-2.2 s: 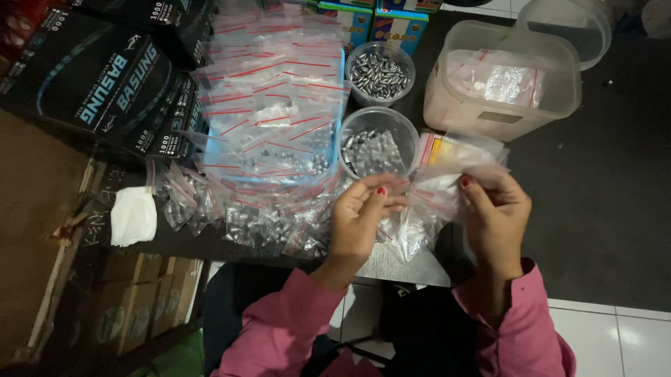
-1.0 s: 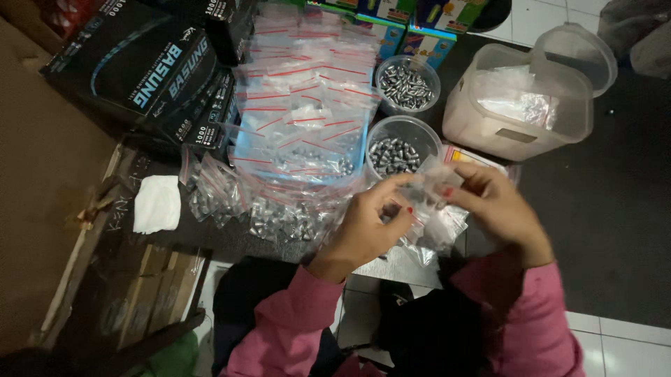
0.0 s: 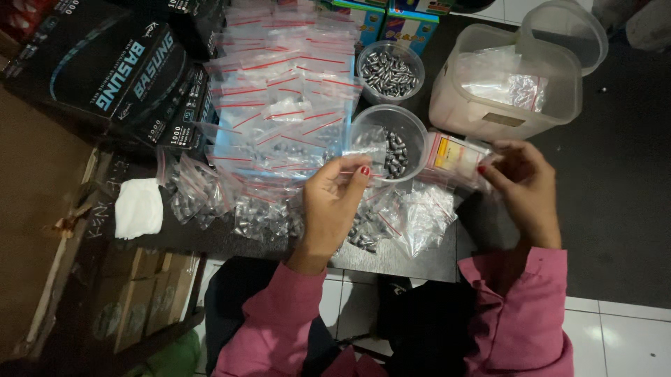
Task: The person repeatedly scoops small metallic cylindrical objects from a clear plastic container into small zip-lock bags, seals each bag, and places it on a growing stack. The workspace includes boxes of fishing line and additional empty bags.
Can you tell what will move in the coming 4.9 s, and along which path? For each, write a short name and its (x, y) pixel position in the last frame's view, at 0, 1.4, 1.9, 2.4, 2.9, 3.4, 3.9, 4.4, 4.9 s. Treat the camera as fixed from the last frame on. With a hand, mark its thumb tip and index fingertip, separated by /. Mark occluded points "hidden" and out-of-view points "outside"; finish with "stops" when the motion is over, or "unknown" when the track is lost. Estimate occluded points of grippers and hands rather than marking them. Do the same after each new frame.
small clear zip-lock bag: (365, 153) (367, 151) (371, 164) (378, 171) (369, 169) (369, 168) (372, 176) (394, 201) (404, 193)
pack of zip bags with yellow label: (459, 160) (457, 159) (470, 152) stops
shiny spare zip-lock bags: (477, 168) (471, 161) (531, 94) (519, 90) stops
left hand: (366, 170)/(369, 161) (368, 171)/(371, 163) (374, 173)/(352, 166) (383, 175)/(374, 175) (374, 171)/(360, 170) (371, 169)/(360, 168) (362, 169)/(367, 160) (406, 197)/(390, 151) (410, 199)/(407, 160)
right hand: (481, 169)/(494, 147) (490, 140)/(494, 145) (550, 112)/(570, 91) (485, 159)/(477, 155) (423, 192)/(417, 185) (411, 198)/(403, 193) (396, 203)/(383, 196) (399, 215)/(397, 184) (414, 190)/(410, 147)

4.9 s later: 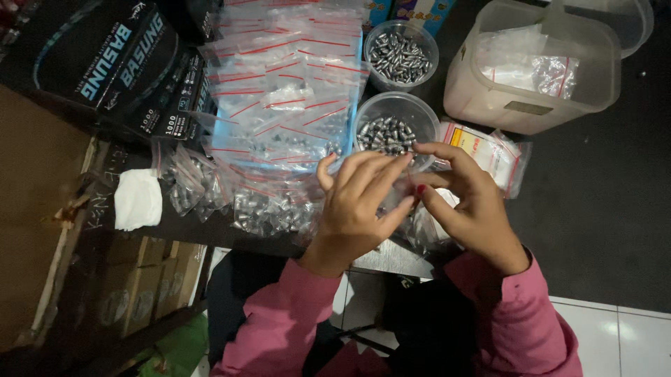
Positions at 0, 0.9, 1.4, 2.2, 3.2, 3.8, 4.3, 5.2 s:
small clear zip-lock bag: (408, 191) (407, 191) (399, 191) (403, 190) (339, 164) (336, 156) (368, 164) (343, 166)
left hand: (415, 197)/(412, 155) (422, 206)/(408, 167) (416, 198)/(405, 167) (412, 201)/(403, 152) (360, 163)/(330, 118) (352, 161)/(338, 125) (362, 167)/(383, 145) (315, 142)/(358, 131)
right hand: (420, 187)/(416, 141) (421, 189)/(415, 179) (411, 190)/(413, 185) (413, 184)/(416, 176) (391, 172)/(401, 143) (377, 177)/(389, 172) (395, 167)/(389, 167) (377, 166)/(390, 166)

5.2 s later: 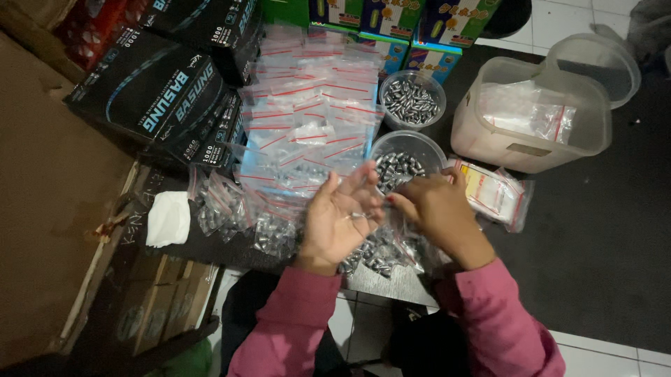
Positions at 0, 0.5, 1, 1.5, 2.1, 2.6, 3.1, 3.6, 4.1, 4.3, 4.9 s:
small clear zip-lock bag: (359, 195) (358, 196) (358, 195) (390, 211) (382, 206) (344, 191) (355, 193) (365, 194) (367, 195) (366, 194) (374, 197)
left hand: (334, 173)/(373, 164) (331, 171)/(371, 163) (332, 176)/(374, 165) (375, 193)/(408, 188) (371, 188)/(403, 184) (318, 170)/(357, 158) (332, 173)/(368, 164) (344, 177)/(379, 173) (346, 175)/(383, 172) (344, 175)/(381, 172) (352, 176)/(387, 175)
right hand: (389, 196)/(401, 197) (391, 207)/(396, 189) (392, 212)/(395, 203) (430, 174)/(428, 163) (426, 173)/(425, 173) (387, 206)/(389, 198) (400, 213)/(393, 199) (398, 211)/(398, 198) (399, 214)/(396, 203) (396, 216)/(392, 198) (400, 212)/(400, 201)

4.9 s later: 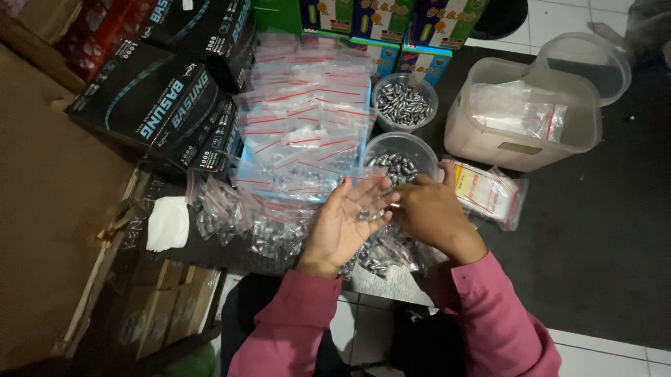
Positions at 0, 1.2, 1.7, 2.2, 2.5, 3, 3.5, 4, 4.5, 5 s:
small clear zip-lock bag: (368, 198) (397, 220) (377, 208) (356, 199) (362, 200) (362, 200) (388, 215) (358, 199) stops
left hand: (346, 178)/(380, 177) (384, 204)/(414, 204) (354, 187)/(389, 184) (333, 179)/(368, 171) (339, 181)/(374, 174) (340, 181)/(374, 175) (376, 197)/(402, 198) (336, 181)/(369, 174) stops
right hand: (395, 212)/(396, 202) (426, 182)/(424, 175) (407, 178)/(407, 180) (386, 211)/(391, 205) (390, 215)/(393, 207) (401, 213)/(382, 207) (396, 192)/(391, 189) (384, 222)/(393, 200) (385, 210)/(388, 204) (386, 211)/(391, 203)

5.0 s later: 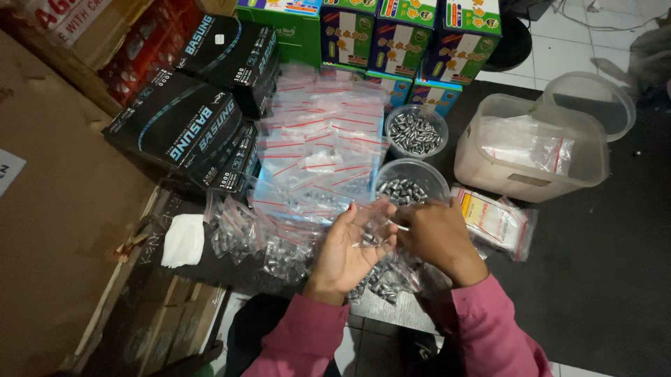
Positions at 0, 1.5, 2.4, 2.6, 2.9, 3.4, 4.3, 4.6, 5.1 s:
small clear zip-lock bag: (373, 224) (383, 233) (377, 227) (378, 227) (379, 228) (397, 230) (403, 231) (407, 219) (406, 217)
left hand: (353, 206)/(385, 201) (366, 216)/(396, 212) (362, 212)/(390, 206) (364, 211)/(393, 206) (363, 212)/(389, 207) (379, 218)/(406, 218) (413, 240)/(415, 224) (406, 242)/(407, 217) (402, 241)/(405, 224)
right hand: (396, 234)/(401, 226) (401, 220)/(406, 221) (403, 236)/(406, 230) (408, 237)/(407, 234) (401, 240)/(401, 225) (414, 209)/(421, 187) (416, 222)/(418, 221) (422, 208)/(424, 207) (425, 208)/(428, 207)

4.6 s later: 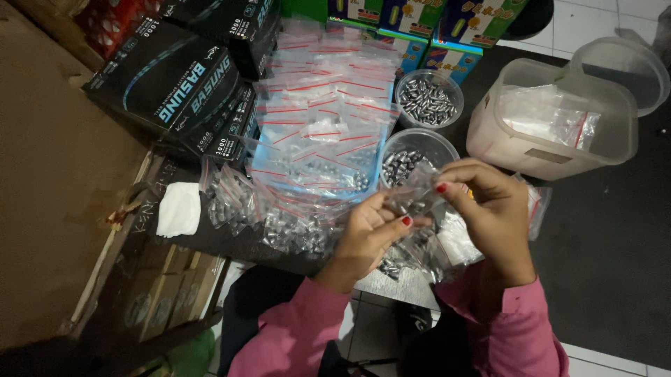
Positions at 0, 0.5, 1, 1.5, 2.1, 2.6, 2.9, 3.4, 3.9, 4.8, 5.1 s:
small clear zip-lock bag: (415, 195) (415, 193) (413, 193) (415, 189) (420, 194) (398, 218) stops
left hand: (413, 220)/(415, 193) (410, 218)/(413, 201) (403, 211)/(408, 205) (410, 221)/(406, 194) (409, 220)/(417, 202) (390, 205)/(396, 205) (390, 208)/(388, 207) (391, 209)/(394, 211) (386, 211)/(388, 212) (392, 210)/(392, 212) (388, 207)/(389, 209)
right hand: (434, 184)/(435, 183) (436, 184)/(439, 183) (431, 185)/(433, 184) (437, 180)/(439, 179) (443, 181)/(443, 177) (415, 213)/(419, 189) (411, 212)/(417, 189) (405, 220)/(414, 193) (405, 225)/(417, 201) (412, 218)/(430, 203) (419, 218)/(437, 207)

